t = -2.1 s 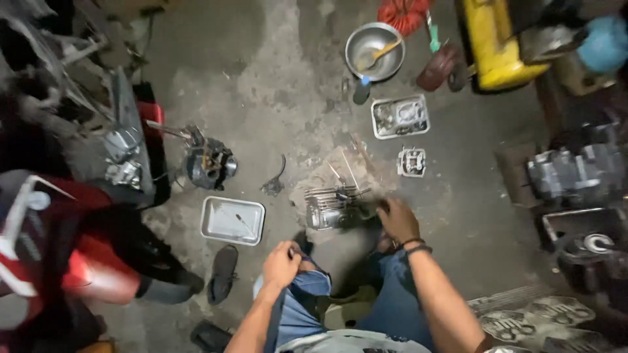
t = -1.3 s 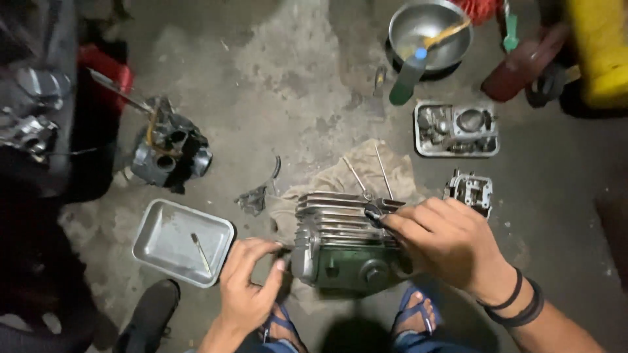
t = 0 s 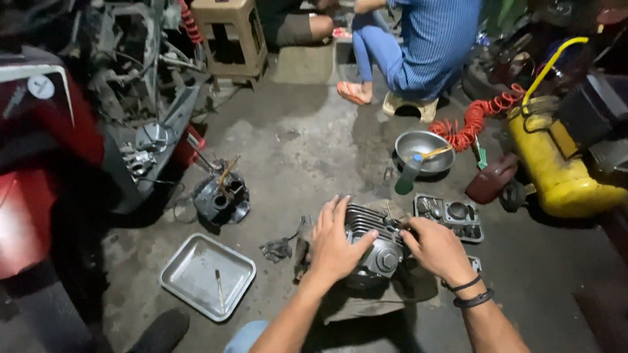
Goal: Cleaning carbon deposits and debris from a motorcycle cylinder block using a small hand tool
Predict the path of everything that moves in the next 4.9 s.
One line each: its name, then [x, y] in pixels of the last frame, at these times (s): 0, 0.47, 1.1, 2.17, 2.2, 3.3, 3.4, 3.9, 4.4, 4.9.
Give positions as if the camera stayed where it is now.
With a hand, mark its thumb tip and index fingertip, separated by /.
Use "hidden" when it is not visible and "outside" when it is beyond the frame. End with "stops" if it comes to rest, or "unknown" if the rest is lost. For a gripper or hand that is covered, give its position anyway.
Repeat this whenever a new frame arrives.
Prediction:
finned metal cylinder head: [371, 245] [372, 217] [372, 205] [372, 200] stops
small metal scraping tool: [397, 230] [397, 216] [396, 195] [395, 190] stops
left hand: [376, 235]/[350, 198] [391, 224]/[364, 181] [390, 218]/[366, 175] [387, 210]/[366, 169] stops
right hand: [403, 231]/[406, 231] [401, 212]/[405, 213] [400, 200]/[412, 204] [404, 196]/[416, 200] [405, 196]/[415, 201] [404, 192]/[410, 194] [406, 196]/[410, 188] [409, 194]/[413, 189] [408, 194]/[410, 178] [407, 196]/[406, 185]

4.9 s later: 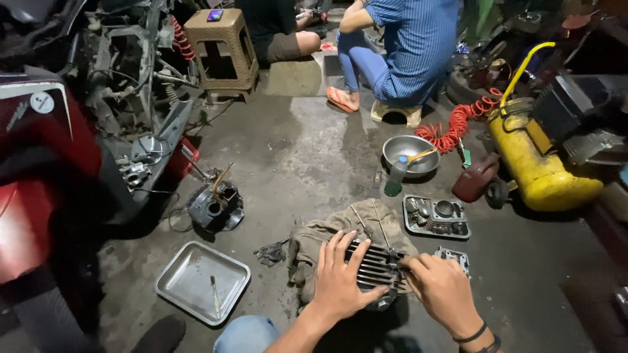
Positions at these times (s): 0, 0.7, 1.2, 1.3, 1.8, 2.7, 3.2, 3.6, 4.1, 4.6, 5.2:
small metal scraping tool: [395, 264] [393, 263] [399, 267] [398, 261] [403, 263] [405, 255] [404, 259] [402, 263] [405, 256] [400, 253] [398, 257]
left hand: [387, 285]/[368, 239] [386, 284]/[368, 238] [387, 282]/[368, 235] [387, 280]/[367, 234] [390, 283]/[369, 232] [389, 281]/[370, 231] [391, 280]/[371, 231] [392, 279]/[371, 229] [390, 274]/[369, 227] stops
right hand: [406, 275]/[405, 263] [405, 270]/[412, 275] [410, 279]/[410, 265] [414, 274]/[413, 264] [414, 269]/[419, 261] [410, 258]/[422, 264] [411, 265]/[419, 265] [413, 265]/[422, 265] [413, 259]/[426, 261] [411, 258]/[408, 247] [409, 272]/[404, 256]

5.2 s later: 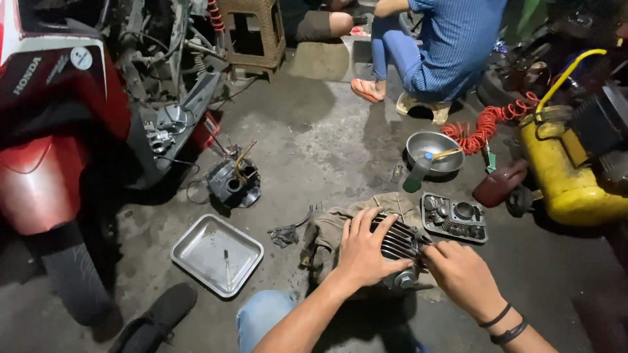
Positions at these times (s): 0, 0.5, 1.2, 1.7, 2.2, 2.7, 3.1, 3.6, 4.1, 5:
right hand: [428, 265]/[425, 249] [427, 254]/[439, 264] [430, 248]/[438, 274] [438, 255]/[435, 245] [429, 244]/[432, 266] [432, 249]/[441, 251] [431, 264]/[434, 247] [440, 261]/[431, 246] [433, 255]/[438, 271] [432, 248]/[444, 261]

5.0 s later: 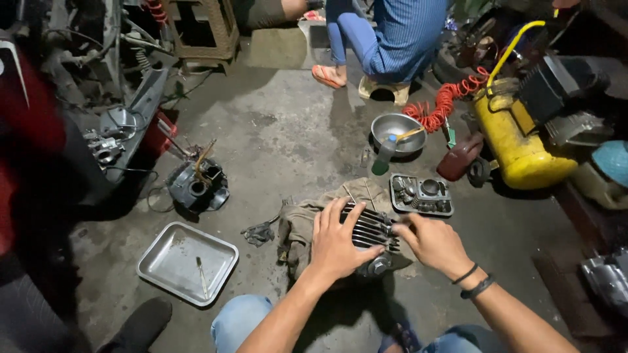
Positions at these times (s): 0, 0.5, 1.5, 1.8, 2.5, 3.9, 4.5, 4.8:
small metal scraping tool: [391, 227] [392, 228] [389, 225] [394, 229] [394, 230] [392, 223] [397, 229] [401, 237]
left hand: [382, 250]/[363, 202] [380, 244]/[362, 200] [378, 243]/[359, 200] [377, 245]/[359, 201] [377, 245]/[358, 201] [377, 244]/[358, 201] [381, 258]/[363, 212] [382, 262]/[365, 217]
right hand: [399, 226]/[411, 237] [405, 239]/[402, 229] [394, 228]/[405, 233] [397, 235]/[400, 226] [398, 237]/[401, 223] [398, 229]/[404, 229] [406, 231]/[406, 231] [408, 242]/[406, 239]

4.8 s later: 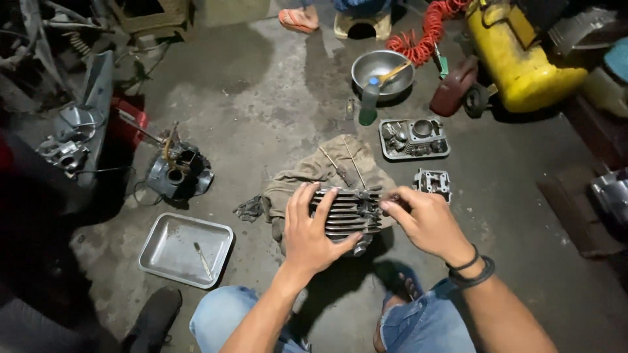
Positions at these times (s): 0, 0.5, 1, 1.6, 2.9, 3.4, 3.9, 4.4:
left hand: [363, 233]/[337, 189] [367, 234]/[340, 191] [367, 232]/[340, 190] [367, 232]/[340, 189] [367, 232]/[340, 189] [367, 233]/[340, 188] [365, 230]/[339, 187] [378, 230]/[357, 192]
right hand: [387, 207]/[386, 204] [381, 209]/[381, 207] [378, 206]/[386, 205] [379, 203]/[396, 211] [387, 199]/[409, 212] [388, 197]/[410, 214] [390, 201]/[408, 213] [377, 200]/[402, 218]

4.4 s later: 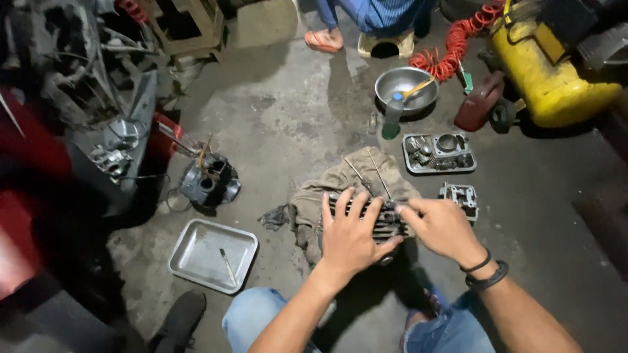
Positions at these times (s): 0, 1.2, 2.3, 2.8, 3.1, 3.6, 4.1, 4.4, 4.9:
finned metal cylinder head: [371, 227] [321, 224] [320, 222] stops
small metal scraping tool: [397, 207] [367, 213] [330, 212] [331, 207] [335, 214] [331, 212] [332, 213] [333, 208] [335, 204]
left hand: [399, 236]/[380, 197] [335, 234]/[309, 201] [333, 236]/[307, 198] [334, 236]/[309, 200] [333, 238]/[308, 200] [334, 236]/[309, 200] stops
right hand: [400, 207]/[424, 226] [386, 221]/[382, 209] [342, 210]/[337, 205] [341, 209]/[338, 202] [345, 211]/[341, 203] [341, 212]/[336, 207] [340, 212]/[338, 206] [340, 209]/[339, 204] [342, 209]/[341, 200]

